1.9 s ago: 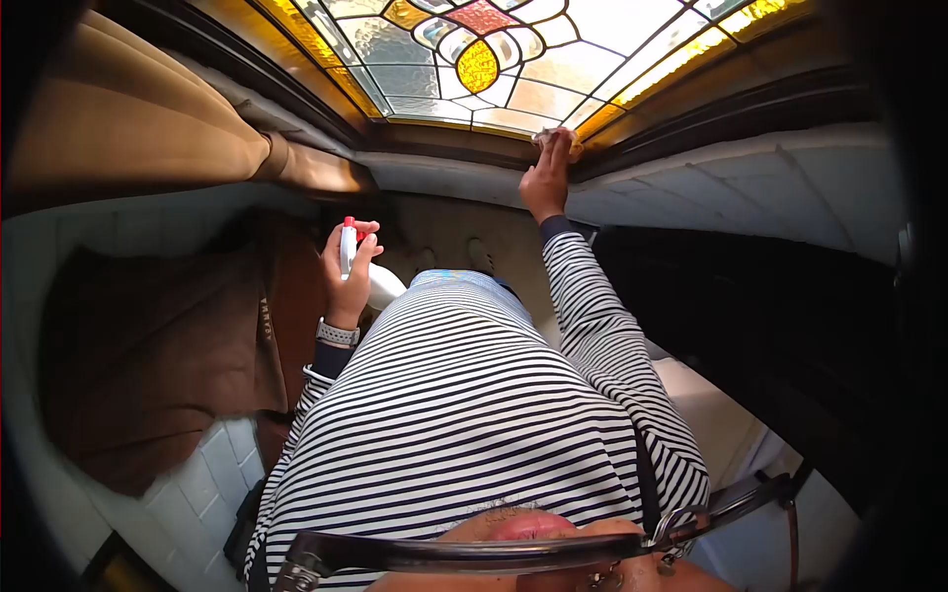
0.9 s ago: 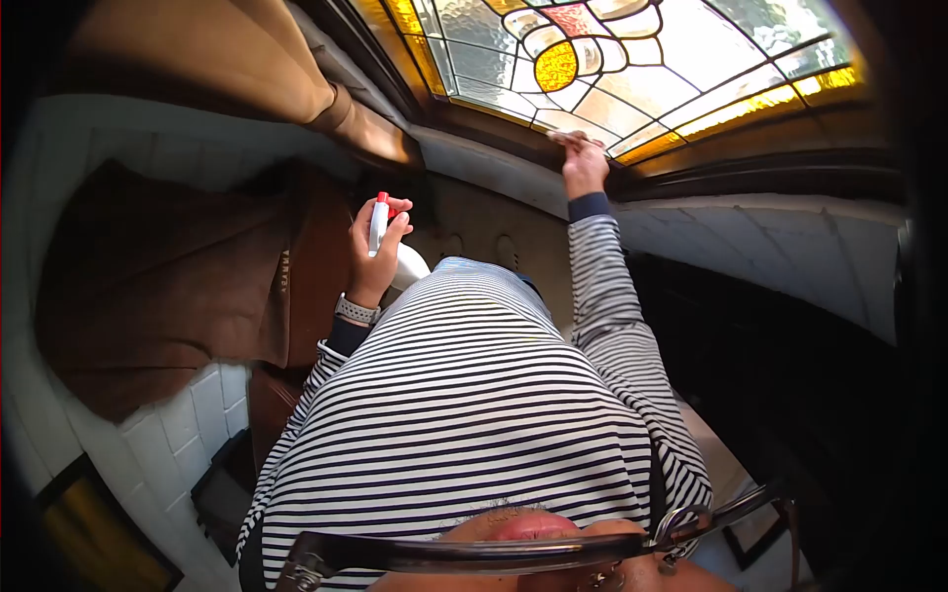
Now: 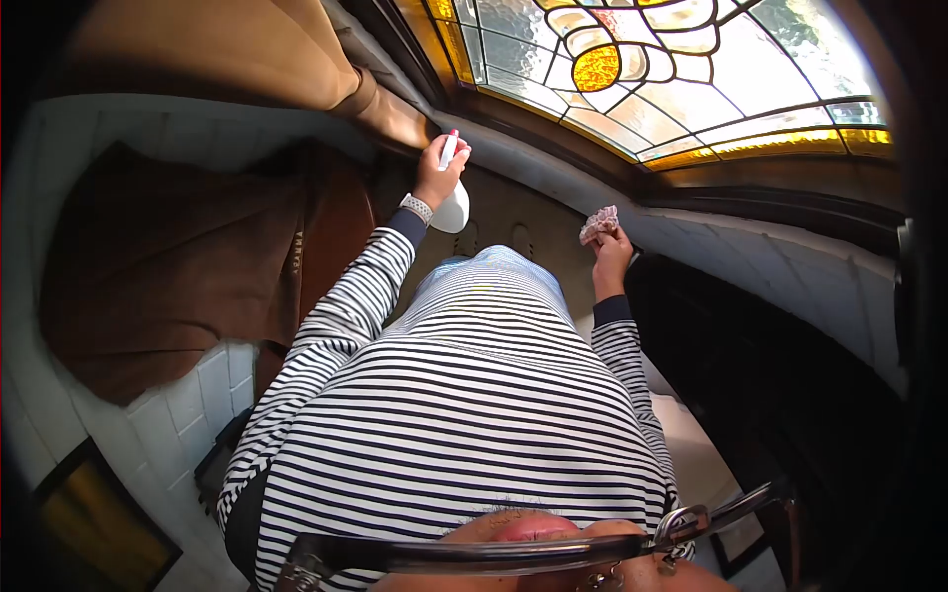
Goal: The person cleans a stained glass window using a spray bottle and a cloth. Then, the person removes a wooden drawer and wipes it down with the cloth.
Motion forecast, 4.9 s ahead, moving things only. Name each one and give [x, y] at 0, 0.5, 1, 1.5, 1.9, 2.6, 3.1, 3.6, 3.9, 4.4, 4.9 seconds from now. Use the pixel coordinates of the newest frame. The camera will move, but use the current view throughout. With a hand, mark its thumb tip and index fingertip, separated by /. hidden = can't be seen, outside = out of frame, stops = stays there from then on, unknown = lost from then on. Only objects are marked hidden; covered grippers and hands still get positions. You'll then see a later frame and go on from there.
white spray bottle with red nozzle: [449, 186] [485, 185] [528, 211] [494, 219] [421, 246] [398, 258] [407, 243] [417, 233] [409, 237] [393, 247] [401, 244]
pink patterned cloth: [600, 225] [617, 250] [620, 272] [624, 182] [551, 133] [472, 99] [581, 144] [634, 177] [585, 148] [473, 97] [544, 125]
left hand: [467, 151]/[465, 147] [514, 154]/[503, 155] [563, 175]/[549, 178] [515, 191]/[513, 187] [425, 209]/[425, 205] [393, 224]/[394, 219] [413, 205]/[413, 200] [427, 200]/[428, 195] [415, 202]/[415, 195] [392, 217]/[392, 212] [406, 207]/[406, 202]
right hand: [599, 227]/[602, 215] [614, 254]/[619, 240] [619, 274]/[622, 263] [608, 192]/[622, 180] [517, 158]/[537, 123] [459, 129]/[461, 93] [552, 169]/[566, 136] [602, 183]/[627, 163] [551, 165]/[568, 140] [458, 129]/[458, 95] [524, 155]/[529, 120]

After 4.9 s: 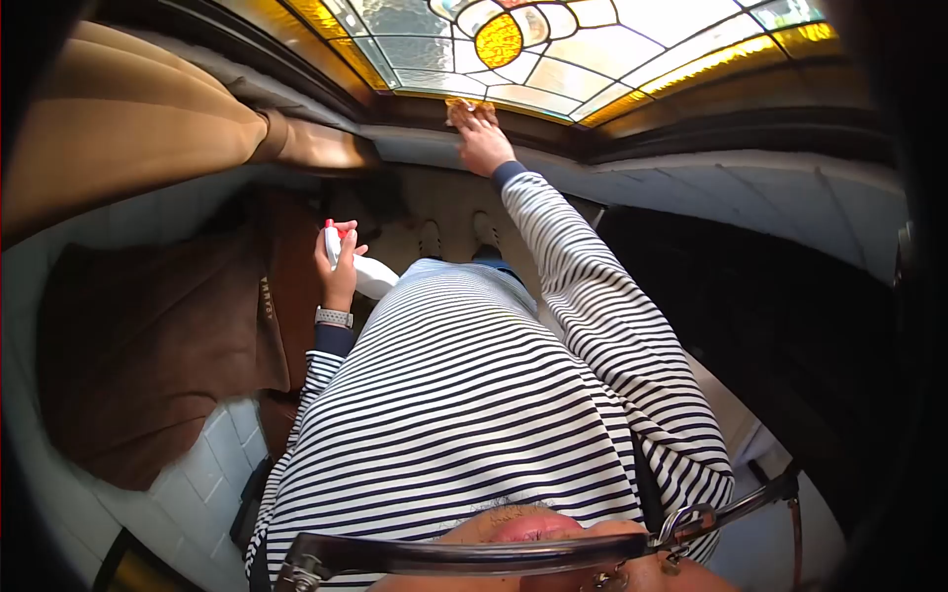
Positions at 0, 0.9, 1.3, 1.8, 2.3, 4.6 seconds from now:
pink patterned cloth: [470, 111] [485, 114] [393, 104] [474, 110] [568, 134] hidden
left hand: [350, 230]/[350, 225] [349, 229]/[347, 224] [339, 249]/[336, 243] [345, 236]/[344, 230] [358, 219]/[356, 212] [334, 221]/[330, 214]
right hand: [457, 147]/[453, 110] [461, 146]/[468, 112] [388, 138]/[378, 104] [459, 151]/[458, 108] [536, 156]/[558, 128] unknown

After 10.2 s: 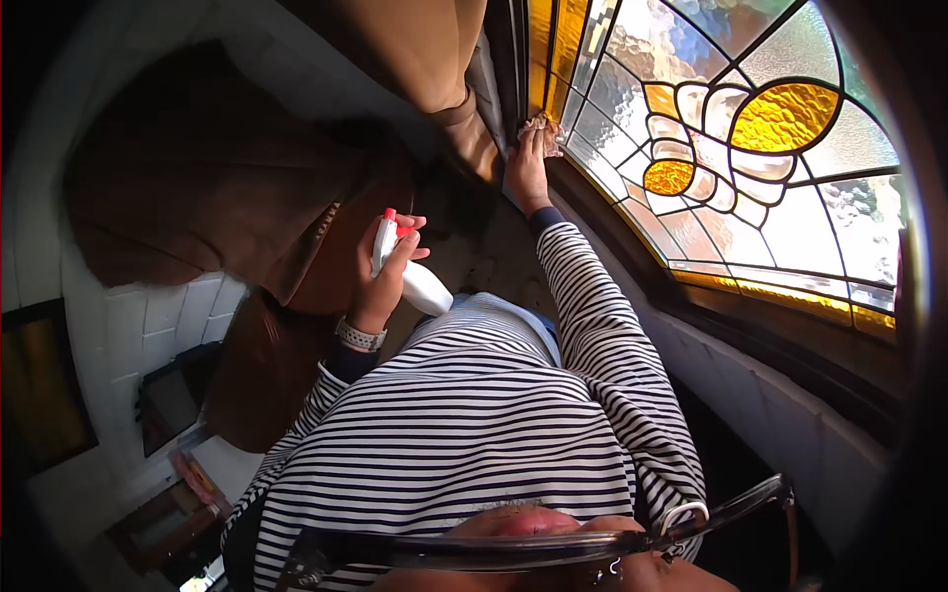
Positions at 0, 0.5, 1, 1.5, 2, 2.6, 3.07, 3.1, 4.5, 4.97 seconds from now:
white spray bottle with red nozzle: [406, 271] [393, 281] [388, 267] [374, 265] [368, 269] [370, 269] [377, 303] [377, 303] [372, 288] [356, 279]
pink patterned cloth: [541, 135] [529, 146] [543, 46] [518, 149] [518, 159] [581, 217] [640, 242] [643, 245] hidden hidden
left hand: [414, 232]/[414, 222] [397, 242]/[398, 231] [392, 229]/[393, 219] [375, 227]/[377, 219] [367, 233]/[367, 225] [379, 235]/[381, 226] [383, 267]/[387, 253] [383, 266]/[387, 253] [380, 250]/[388, 237] [363, 243]/[369, 231]
right hand: [511, 149]/[529, 122] [528, 137]/[530, 141] [508, 79]/[492, 54] [515, 169]/[509, 144] [514, 177]/[510, 152] [573, 239]/[576, 214] [628, 263]/[636, 246] [632, 264]/[640, 245] unknown

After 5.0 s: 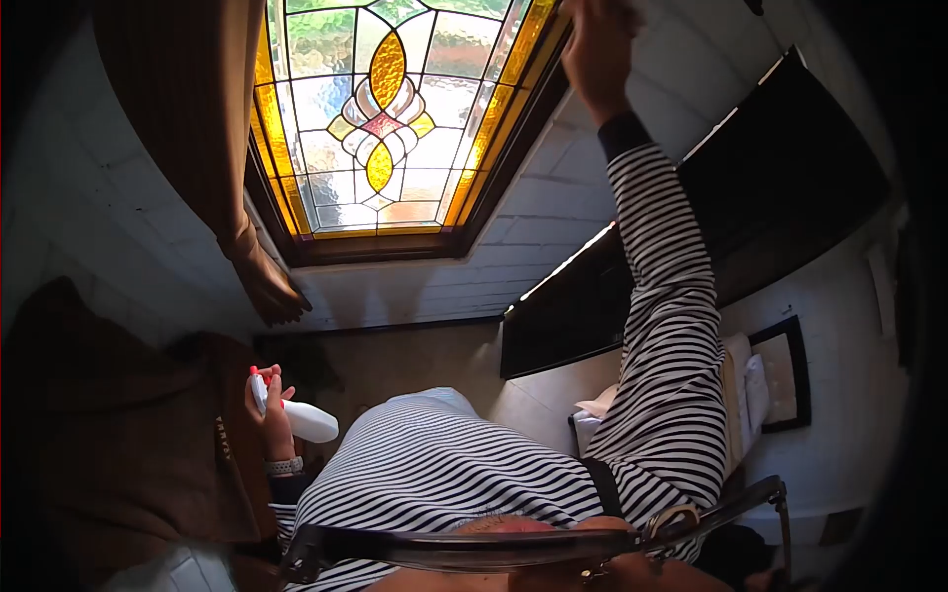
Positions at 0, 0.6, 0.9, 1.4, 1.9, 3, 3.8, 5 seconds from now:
white spray bottle with red nozzle: [289, 411] [322, 393] [314, 399] [311, 404] [290, 422] [304, 406] stops
pink patterned cloth: [607, 12] [581, 62] [573, 66] [534, 48] [492, 143] [503, 166] [510, 106] [497, 203]
left hand: [272, 375]/[268, 367] [313, 354]/[313, 347] [302, 362]/[301, 353] [295, 369]/[294, 361] [272, 389]/[268, 381] [291, 374]/[289, 367] [289, 377]/[289, 370] [282, 382]/[280, 374]
right hand: [572, 21]/outside [531, 69]/[559, 48] [523, 79]/[554, 49] [511, 65]/[525, 28] [476, 164]/[485, 130] [473, 182]/[489, 155] [484, 134]/[492, 101] [469, 225]/[487, 194]

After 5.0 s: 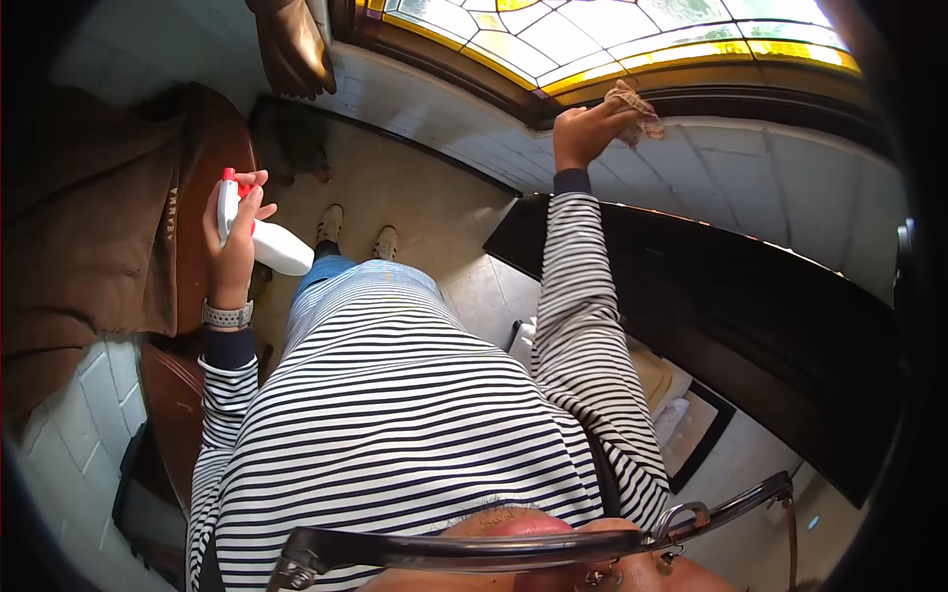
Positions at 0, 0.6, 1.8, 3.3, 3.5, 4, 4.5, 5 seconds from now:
white spray bottle with red nozzle: [259, 234] [241, 270] [247, 272] [261, 233] [266, 233] [320, 234] [374, 237] [378, 265]
pink patterned cloth: [633, 112] [527, 120] [515, 107] hidden hidden [303, 237] [356, 239] [357, 265]
left hand: [253, 189]/[254, 176] [227, 233]/[227, 224] [233, 236]/[232, 228] [280, 215]/[241, 200] [284, 232]/[242, 207] [259, 250]/[262, 246] [253, 225]/[257, 220] [281, 234]/[285, 229]
right hand: [585, 108]/[630, 96] [496, 113]/[532, 111] [504, 112]/[516, 95] [270, 253]/[243, 221] [264, 252]/[250, 230] [316, 237]/[301, 236] [372, 243]/[357, 237] [373, 274]/[361, 265]

